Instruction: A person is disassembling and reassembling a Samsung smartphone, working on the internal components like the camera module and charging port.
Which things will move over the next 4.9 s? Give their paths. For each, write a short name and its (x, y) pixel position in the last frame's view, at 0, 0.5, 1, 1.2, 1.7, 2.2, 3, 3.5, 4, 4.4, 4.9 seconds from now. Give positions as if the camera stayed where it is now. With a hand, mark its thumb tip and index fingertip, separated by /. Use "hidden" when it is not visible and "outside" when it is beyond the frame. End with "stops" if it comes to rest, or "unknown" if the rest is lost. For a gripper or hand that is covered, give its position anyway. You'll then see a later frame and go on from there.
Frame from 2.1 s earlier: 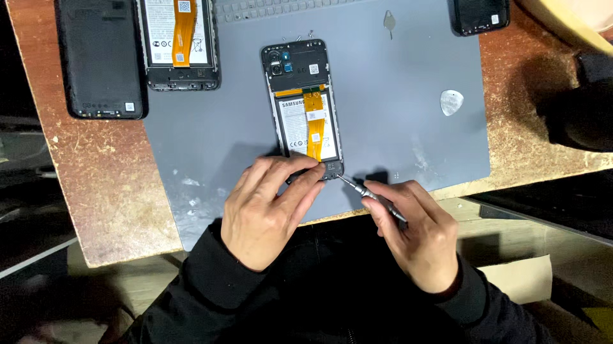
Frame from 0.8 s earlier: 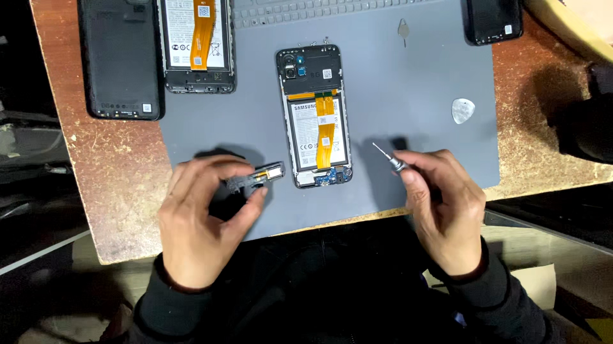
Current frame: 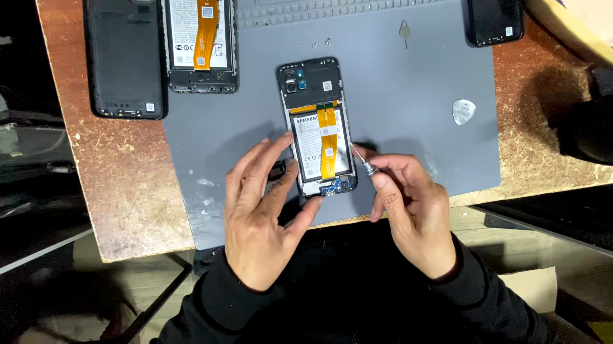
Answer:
opened Samsung phone with blue charging board: (316, 127) (322, 138) stops
silver precision screwdriver: (374, 174) (375, 192) (374, 190) (375, 188) (387, 180) (414, 161) (455, 100) (425, 79) (410, 72) (406, 86) (425, 50)
left hand: (320, 192)/(300, 164) (325, 198)/(300, 177) (336, 198)/(299, 180) (339, 197)/(293, 186) (328, 206)/(343, 200) (337, 204)/(344, 199) (346, 204)/(345, 201) (351, 197)/(350, 198) (351, 197)/(349, 197) (347, 193)/(350, 196) (351, 179)/(351, 184)
right hand: (377, 180)/(373, 166) (379, 195)/(374, 181) (375, 196)/(369, 183) (377, 193)/(373, 179) (393, 187)/(390, 171) (420, 167)/(423, 155) (433, 112)/(421, 86) (393, 89)/(393, 84) (384, 78)/(392, 76) (378, 93)/(383, 87) (396, 60)/(396, 60)

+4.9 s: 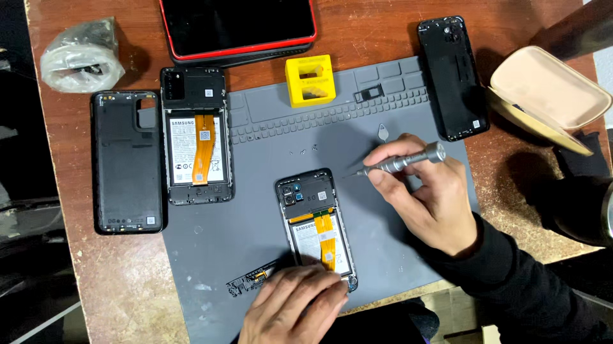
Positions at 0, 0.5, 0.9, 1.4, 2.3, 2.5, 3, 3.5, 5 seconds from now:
silver precision screwdriver: (398, 163) (384, 166) (379, 180) (375, 185) (375, 167) (379, 162) (367, 141) (361, 156) (353, 159)
left hand: (342, 282)/(343, 287) (351, 261)/(332, 212) (349, 253)/(329, 212) (349, 251)/(329, 212) (348, 252)/(328, 212) (350, 253)/(328, 213) (348, 248)/(328, 204) (347, 244)/(328, 203) (355, 260)/(330, 208)
right hand: (374, 172)/(373, 170) (357, 177)/(358, 169) (355, 185)/(356, 181) (351, 193)/(363, 186) (358, 180)/(366, 169) (361, 174)/(356, 159) (349, 154)/(345, 140) (344, 169)/(340, 153) (334, 174)/(335, 156)

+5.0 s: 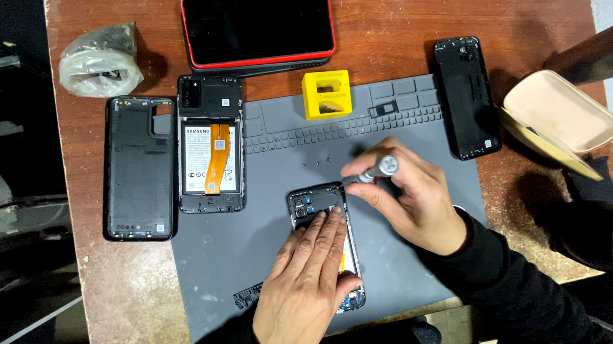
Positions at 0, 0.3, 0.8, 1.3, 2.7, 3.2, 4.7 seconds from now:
silver precision screwdriver: (370, 175) (367, 180) (357, 181) (358, 172) (373, 166) (375, 168) (375, 172)
right hand: (350, 189)/(351, 171) (346, 200)/(349, 177) (342, 196)/(348, 168) (346, 191)/(348, 155) (351, 179)/(353, 164) stops

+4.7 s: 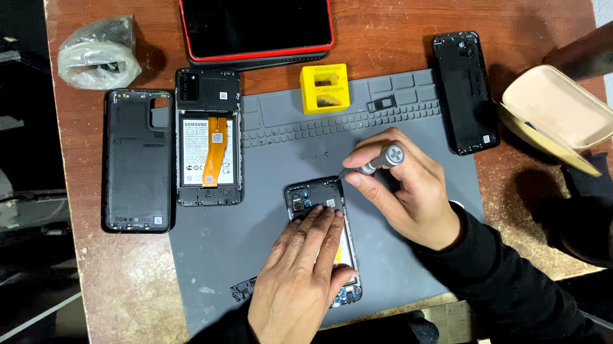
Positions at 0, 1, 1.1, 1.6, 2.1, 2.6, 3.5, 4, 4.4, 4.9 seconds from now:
silver precision screwdriver: (373, 165) (372, 158) (373, 157) (370, 169) (364, 173) (347, 174) (346, 166) (349, 172) (344, 167) (352, 163)
left hand: (358, 268)/(339, 214) (337, 205)/(324, 164) (336, 204)/(323, 165) (328, 197)/(325, 164) (303, 180)/(317, 154) (301, 179)/(313, 159) (319, 201)/(314, 180) (319, 200)/(313, 181) (319, 201)/(313, 180) (319, 191)/(315, 178)
right hand: (351, 176)/(351, 162) (347, 164)/(352, 156) (348, 163)/(354, 154) (345, 178)/(350, 163) (339, 181)/(346, 169) (337, 188)/(327, 173) (338, 177)/(324, 172) (327, 189)/(331, 168) (329, 182)/(325, 158) (334, 176)/(335, 158)

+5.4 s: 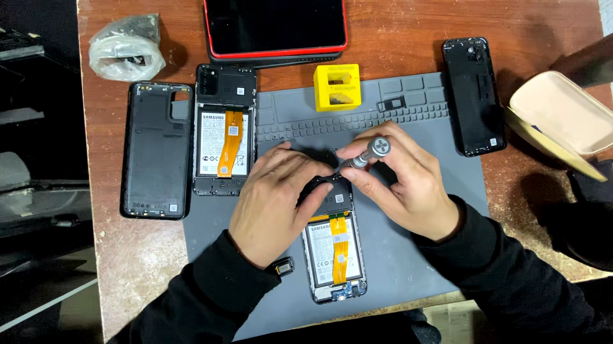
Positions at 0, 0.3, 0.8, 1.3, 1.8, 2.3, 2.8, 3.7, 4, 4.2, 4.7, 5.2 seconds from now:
silver precision screwdriver: (363, 160) (363, 161) (363, 161) (361, 163) (361, 162) (363, 161) (365, 158) (377, 140) (381, 141) (382, 142) (355, 161) (341, 166)
left hand: (329, 184)/(328, 174) (329, 183)/(327, 175) (328, 183)/(328, 173) (329, 183)/(328, 175) (329, 183)/(327, 175) (329, 184)/(327, 174) (328, 184)/(327, 176) (329, 174)/(337, 158) (327, 172)/(334, 158) (318, 167)/(331, 156) (304, 171)/(309, 162) (300, 176)/(305, 166)
right hand: (346, 171)/(345, 153) (345, 172)/(344, 154) (347, 173)/(345, 155) (345, 175)/(343, 155) (346, 173)/(342, 155) (346, 173)/(345, 155) (348, 169)/(350, 153) (357, 149)/(364, 135) (358, 148)/(367, 136) (359, 149)/(367, 137) (334, 171)/(335, 157) (328, 179)/(324, 157)

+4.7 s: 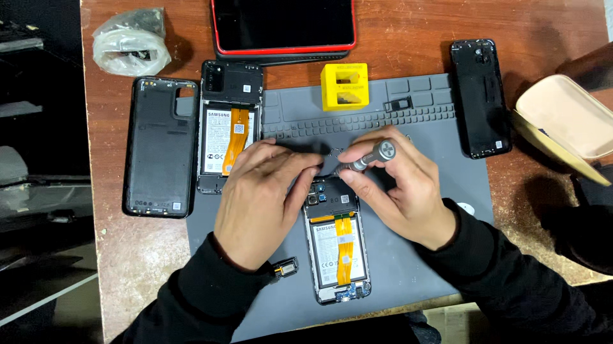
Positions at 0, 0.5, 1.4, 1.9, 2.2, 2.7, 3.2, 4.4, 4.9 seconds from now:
silver precision screwdriver: (365, 161) (351, 167) (353, 168) (347, 161) (347, 165) (354, 164) (353, 166) (348, 175) (349, 174)
right hand: (343, 172)/(345, 157) (337, 180)/(333, 157) (330, 182)/(328, 163) (336, 174)/(340, 162) (329, 180)/(327, 157) (335, 174)/(333, 160) (335, 174)/(333, 162) (325, 194)/(330, 173) (326, 189)/(332, 168)

